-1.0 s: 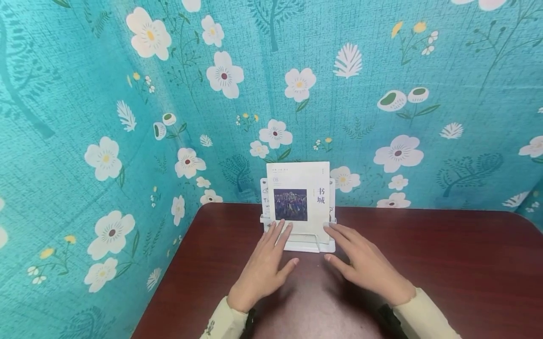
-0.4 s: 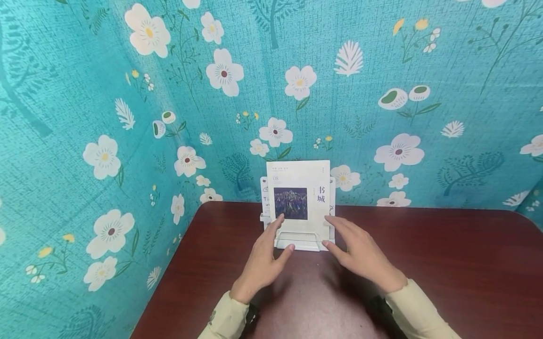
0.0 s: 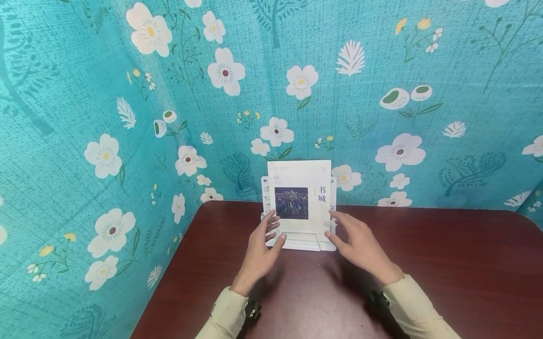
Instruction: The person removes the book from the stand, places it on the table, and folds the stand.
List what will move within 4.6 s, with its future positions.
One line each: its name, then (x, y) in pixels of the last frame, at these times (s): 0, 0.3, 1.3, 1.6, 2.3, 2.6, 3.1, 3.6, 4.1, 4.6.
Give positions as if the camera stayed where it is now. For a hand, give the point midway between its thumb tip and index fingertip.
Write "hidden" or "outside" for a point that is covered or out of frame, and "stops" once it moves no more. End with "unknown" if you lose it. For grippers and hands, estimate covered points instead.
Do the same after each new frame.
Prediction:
left hand: (285, 222) (280, 219) (270, 205) (271, 204) (274, 204) (275, 205) (275, 205) (275, 205) (274, 201) (273, 198)
right hand: (333, 223) (334, 218) (336, 206) (337, 205) (336, 203) (337, 204) (336, 205) (335, 205) (335, 200) (335, 197)

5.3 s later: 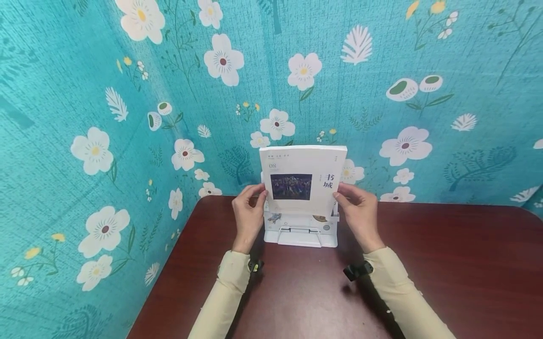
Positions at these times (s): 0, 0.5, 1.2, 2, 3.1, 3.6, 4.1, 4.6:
white book with dark cover picture: (302, 182) (305, 181) (323, 191) (339, 204) (365, 217) (376, 221) (386, 226) (386, 231)
left hand: (271, 187) (273, 187) (287, 195) (304, 206) (330, 215) (342, 217) (349, 223) (351, 229)
right hand: (341, 188) (344, 188) (364, 195) (382, 204) (409, 215) (420, 220) (429, 224) (429, 229)

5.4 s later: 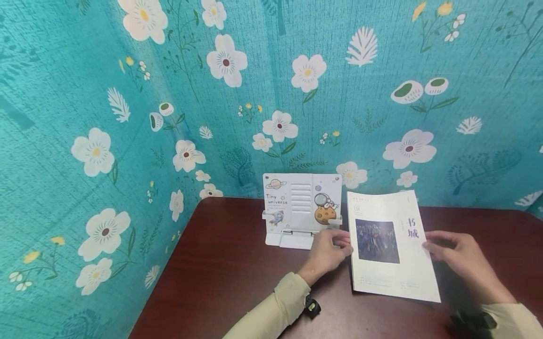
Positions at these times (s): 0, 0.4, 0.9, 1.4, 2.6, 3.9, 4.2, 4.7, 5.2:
white book with dark cover picture: (390, 243) (388, 248) (387, 254) stops
left hand: (356, 243) (355, 249) (355, 255) (353, 257) (355, 259) (355, 263) (355, 258) (354, 251) (349, 241)
right hand: (432, 239) (428, 244) (425, 248) (423, 250) (423, 254) (424, 249) (416, 246) (402, 243) (390, 236)

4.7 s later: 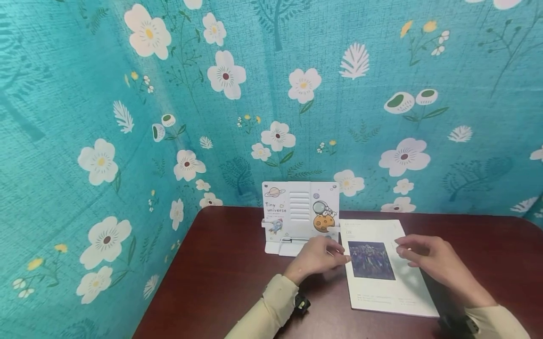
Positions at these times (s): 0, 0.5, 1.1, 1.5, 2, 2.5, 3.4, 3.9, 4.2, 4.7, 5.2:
left hand: (352, 258) (347, 247) (335, 234) (316, 219) (292, 207) (277, 201) (266, 203) (268, 209) (269, 211) stops
right hand: (400, 249) (387, 242) (371, 236) (365, 229) (358, 224) (354, 219) (352, 215) (350, 214) (349, 215) (345, 218) (343, 218)

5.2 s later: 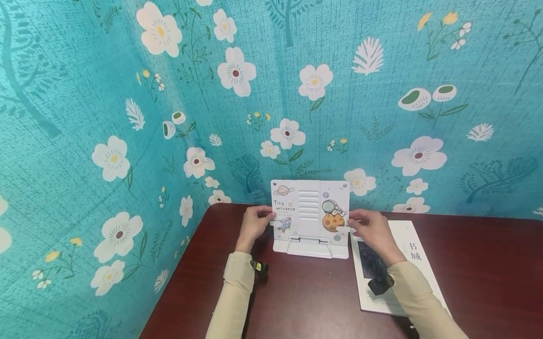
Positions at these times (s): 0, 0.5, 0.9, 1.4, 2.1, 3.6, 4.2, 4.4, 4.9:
white book stand with space cartoons: (311, 218) (310, 218) (309, 218) (306, 220) (304, 222) (296, 230) stops
left hand: (278, 213) (278, 214) (277, 216) (276, 221) (273, 227) (273, 246) (278, 245) (280, 246) (290, 247)
right hand: (353, 218) (353, 218) (352, 217) (351, 215) (346, 215) (328, 219) (317, 222) (315, 224) (301, 235)

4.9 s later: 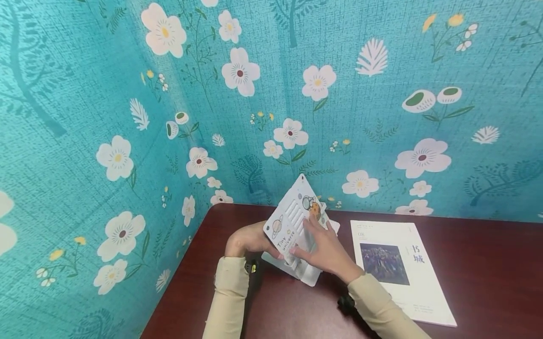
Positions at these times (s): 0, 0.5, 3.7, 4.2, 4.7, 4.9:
left hand: (293, 247) (297, 248) (305, 233) unknown
right hand: (304, 235) (294, 245) (301, 243) stops

